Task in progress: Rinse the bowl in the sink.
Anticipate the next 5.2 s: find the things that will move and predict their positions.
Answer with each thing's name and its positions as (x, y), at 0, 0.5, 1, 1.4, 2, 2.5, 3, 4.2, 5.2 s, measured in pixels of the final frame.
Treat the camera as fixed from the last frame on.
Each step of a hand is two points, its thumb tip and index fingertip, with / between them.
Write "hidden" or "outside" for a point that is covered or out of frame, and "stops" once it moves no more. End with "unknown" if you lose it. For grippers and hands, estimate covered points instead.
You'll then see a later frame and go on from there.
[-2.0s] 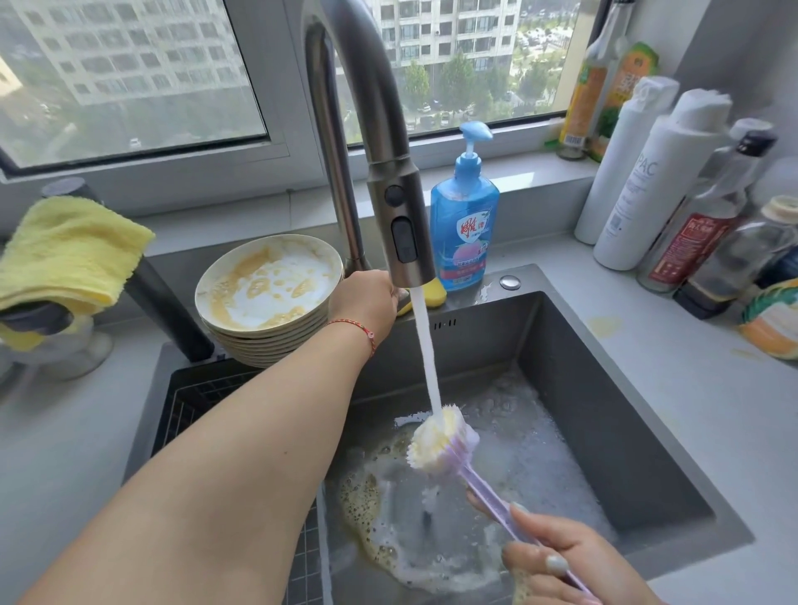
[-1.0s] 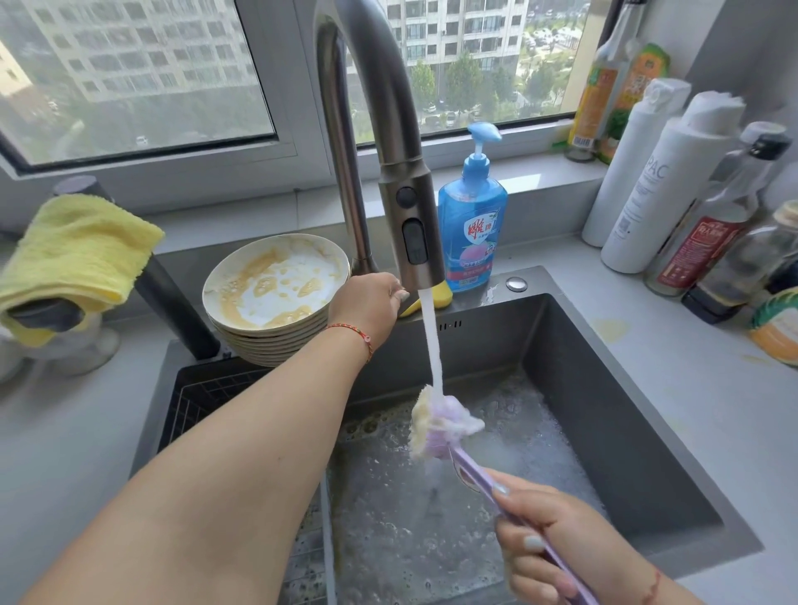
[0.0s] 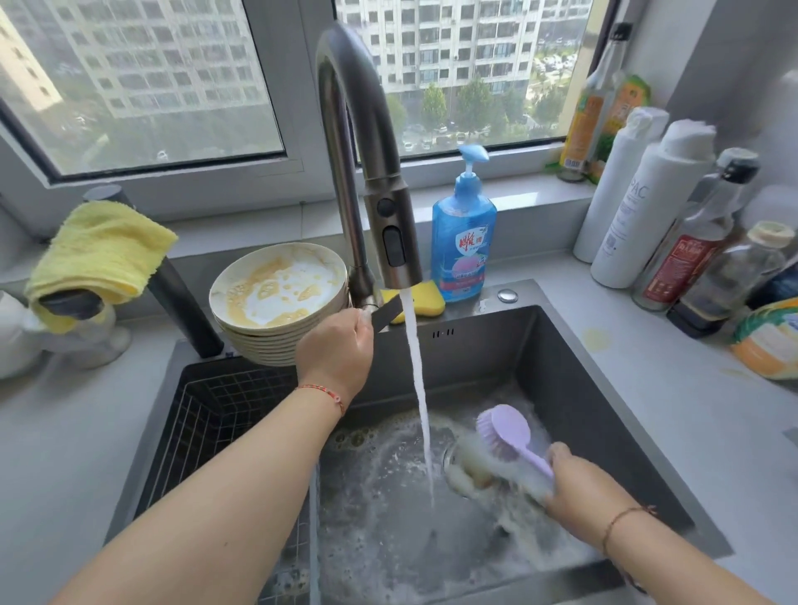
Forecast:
purple dish brush: (530, 455) (638, 363) (637, 376) (651, 395) stops
stack of white bowls: (281, 318) (281, 318) (281, 318) (281, 318) (279, 313) (284, 312) (278, 320) (447, 459) (444, 489)
white shallow bowl: (278, 288) (278, 288) (278, 288) (278, 288) (277, 287) (285, 290) (280, 303) (447, 447) (444, 482)
left hand: (362, 308)/(359, 341) (358, 339)/(361, 370) (342, 357)/(350, 389) (269, 359)/(289, 373) (224, 294)/(245, 304) (234, 289)/(256, 285) (221, 313)/(240, 296) (386, 486)/(401, 425) (413, 474)/(406, 465)
right hand: (549, 483)/(544, 476) (656, 397)/(669, 425) (667, 391)/(670, 407) (535, 411)/(527, 412) (318, 304)/(341, 324) (315, 298)/(332, 303) (314, 325)/(332, 307) (503, 441)/(490, 423) (469, 455)/(466, 451)

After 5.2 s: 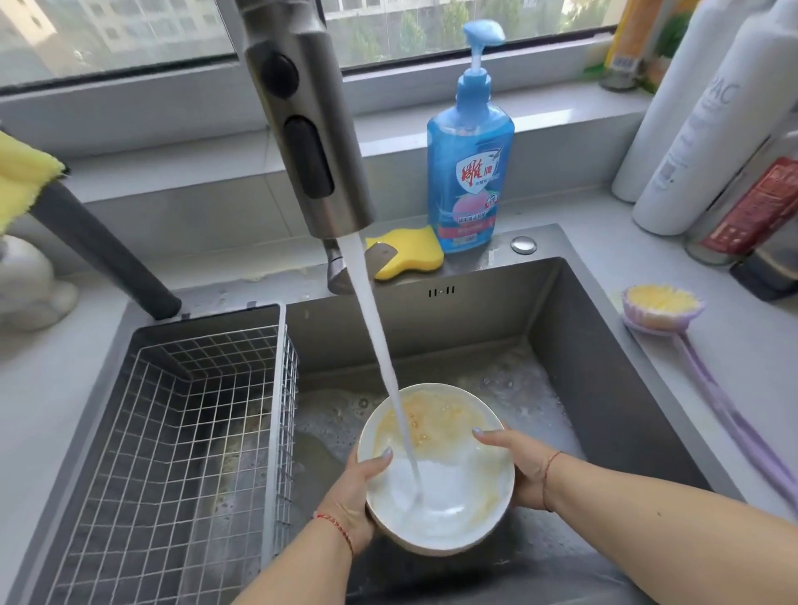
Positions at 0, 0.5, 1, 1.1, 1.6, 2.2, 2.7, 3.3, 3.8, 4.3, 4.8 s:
stack of white bowls: (436, 474) (439, 482) (438, 488) (439, 490) (437, 547) stops
white shallow bowl: (436, 467) (439, 473) (438, 475) (439, 476) (445, 469) (412, 439) (410, 429) (430, 445) (443, 440) (425, 448) (425, 433)
left hand: (400, 458)/(395, 444) (372, 437)/(382, 448) (375, 451)/(375, 463) (373, 449)/(384, 461) (378, 444)/(392, 458) (313, 414)/(349, 459) (326, 416)/(372, 430) (343, 418)/(396, 434) (345, 408)/(402, 422) (339, 402)/(380, 415) (342, 389)/(370, 396)
right hand: (467, 437)/(466, 428) (480, 415)/(485, 422) (488, 423)/(508, 417) (489, 426)/(509, 416) (499, 421)/(502, 418) (479, 403)/(471, 409) (471, 405)/(478, 386) (405, 425)/(405, 391) (381, 401)/(390, 368) (354, 478)/(318, 433) (437, 475)/(415, 442)

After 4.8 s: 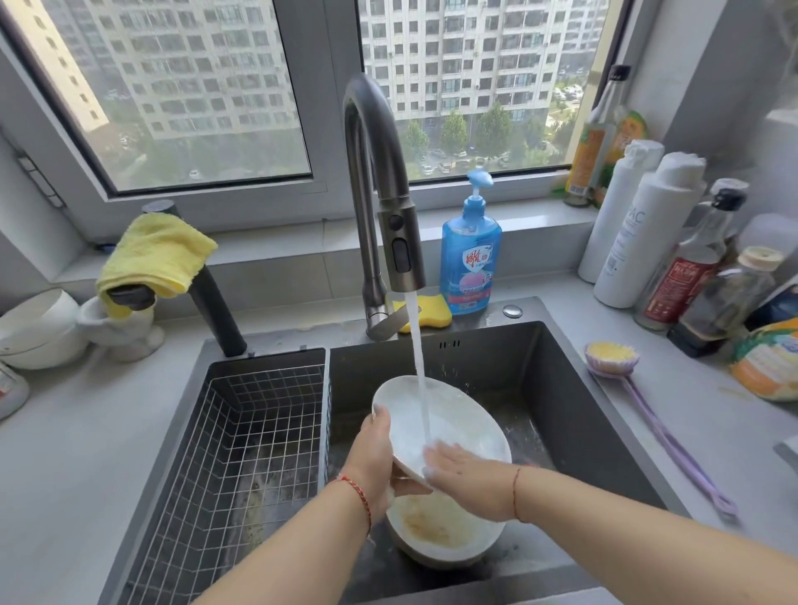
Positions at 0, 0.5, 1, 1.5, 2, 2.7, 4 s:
white shallow bowl: (441, 434) (443, 436) (447, 436) (452, 455) (451, 417) (470, 462) (393, 451)
left hand: (380, 403)/(397, 415) (388, 406)/(403, 420) (461, 431)/(428, 426) (404, 377)/(427, 409) (413, 427)/(428, 443) (430, 435)/(424, 438) (376, 430)/(358, 415)
right hand: (449, 471)/(431, 452) (443, 454)/(437, 446) (451, 473)/(465, 488) (444, 476)/(446, 466) (466, 421)/(460, 411) (493, 445)/(484, 443) (425, 425)/(413, 436)

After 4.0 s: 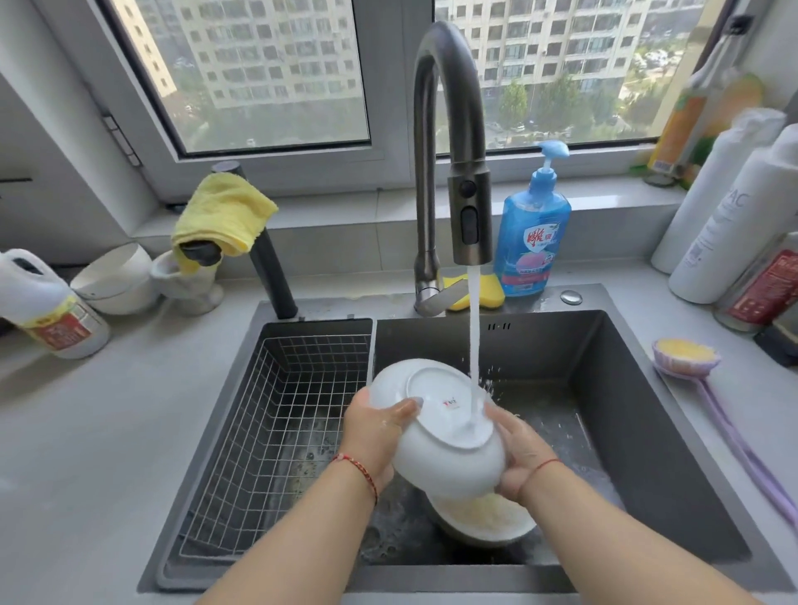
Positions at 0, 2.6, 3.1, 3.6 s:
white shallow bowl: (436, 427) hidden (478, 425) (500, 434)

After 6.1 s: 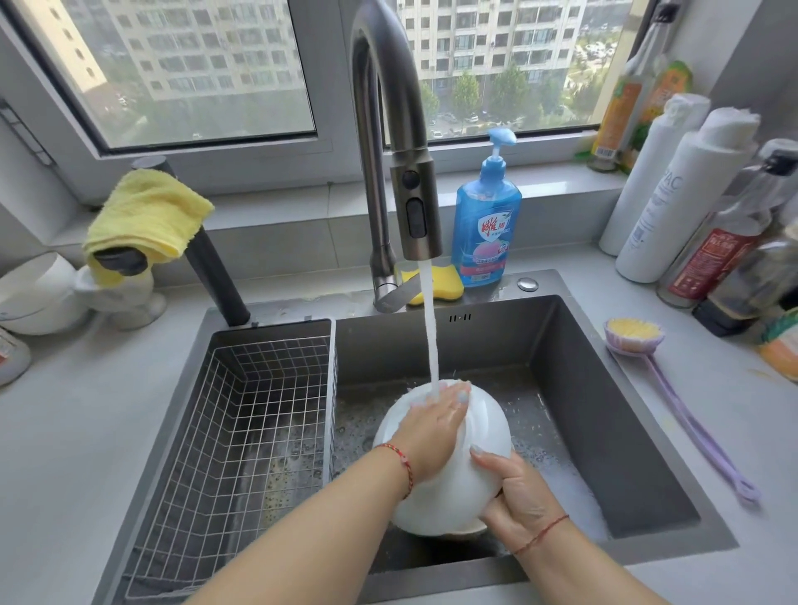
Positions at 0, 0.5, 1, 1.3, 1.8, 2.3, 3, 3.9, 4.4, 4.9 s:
white shallow bowl: (444, 458) (445, 470) (314, 408) (228, 397) (209, 396) (204, 400) (215, 401) stops
white shallow bowl: (434, 475) (434, 475) (434, 475) (434, 475) (434, 475) (434, 475) (434, 475) (451, 464) (450, 462) (459, 458)
left hand: (449, 411)/(453, 386) (382, 393)/(392, 398) (275, 375)/(287, 352) (179, 389)/(217, 391) (138, 363)/(192, 367) (160, 364)/(191, 367) (126, 356)/(139, 353) (394, 482)/(389, 483) (401, 488)/(398, 490) (394, 471)/(397, 479)
right hand: (458, 455)/(449, 428) (452, 484)/(438, 446) (278, 445)/(279, 417) (200, 412)/(197, 402) (181, 408)/(172, 394) (156, 433)/(149, 386) (239, 440)/(216, 408) (519, 449)/(521, 432) (522, 452)/(511, 448) (528, 459)/(529, 447)

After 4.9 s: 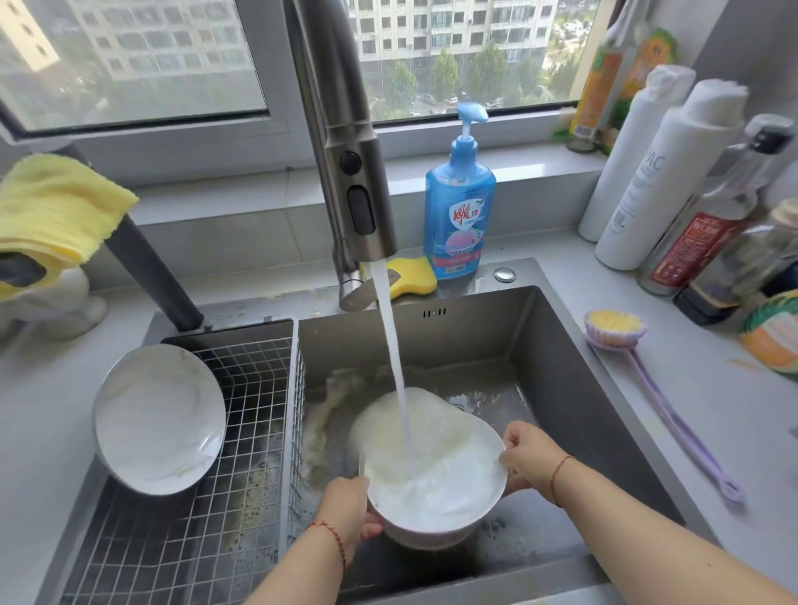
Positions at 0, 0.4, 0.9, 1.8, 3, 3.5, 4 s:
white shallow bowl: (433, 468) (425, 444) (430, 455) (443, 443) (428, 447) (432, 431) (446, 451)
left hand: (365, 483)/(369, 490) (367, 442)/(386, 439) (360, 431)/(375, 429) (365, 417)/(392, 414) (353, 417)/(375, 420) (435, 410)/(418, 414) (399, 360)/(408, 380)
right hand: (506, 464)/(507, 451) (492, 432)/(503, 421) (389, 486)/(362, 462) (384, 439)/(368, 421) (461, 484)/(450, 460) (437, 474)/(454, 493) (453, 472)/(447, 462)

